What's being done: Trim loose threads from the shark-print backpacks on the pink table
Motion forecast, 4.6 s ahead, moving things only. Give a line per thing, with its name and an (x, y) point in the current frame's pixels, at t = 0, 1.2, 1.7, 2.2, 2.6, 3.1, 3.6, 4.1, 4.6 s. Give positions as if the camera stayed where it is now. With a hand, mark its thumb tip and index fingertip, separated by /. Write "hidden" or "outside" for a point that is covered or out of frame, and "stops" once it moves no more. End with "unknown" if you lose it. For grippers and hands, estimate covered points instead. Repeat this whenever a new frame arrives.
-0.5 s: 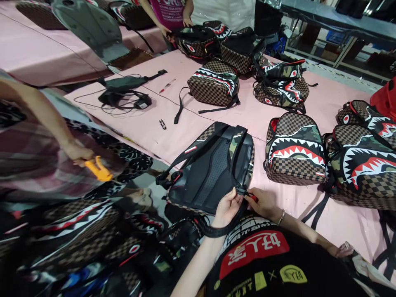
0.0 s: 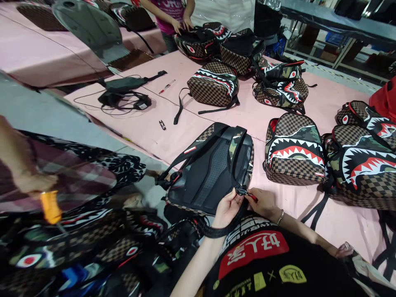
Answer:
checkered shark-print backpack: (212, 169) (210, 176) (222, 154) (218, 132) (219, 130) (227, 131) stops
red thread snips: (251, 196) hidden (262, 132) (253, 165) (250, 172) (269, 185) (271, 182) (272, 178) (274, 177)
left hand: (236, 191)/(237, 188) (202, 207)/(201, 210) (211, 189)/(211, 186) unknown

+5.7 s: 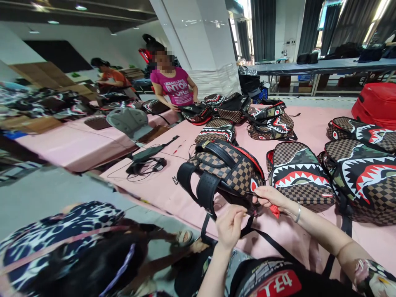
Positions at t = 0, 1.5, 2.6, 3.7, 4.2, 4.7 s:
checkered shark-print backpack: (228, 173) (226, 175) (222, 186) (217, 187) (237, 185) (242, 184)
red thread snips: (272, 208) (254, 181) (255, 168) (243, 183) (268, 168) (281, 197)
left hand: (241, 208)/(245, 209) (229, 181)/(225, 182) (212, 189)/(207, 175) (185, 190)/(189, 185) unknown
right hand: (255, 189)/(254, 200) (248, 182)/(248, 177) (246, 168)/(247, 159) (236, 188)/(235, 179) (259, 166)/(261, 163) (284, 180)/(280, 178)

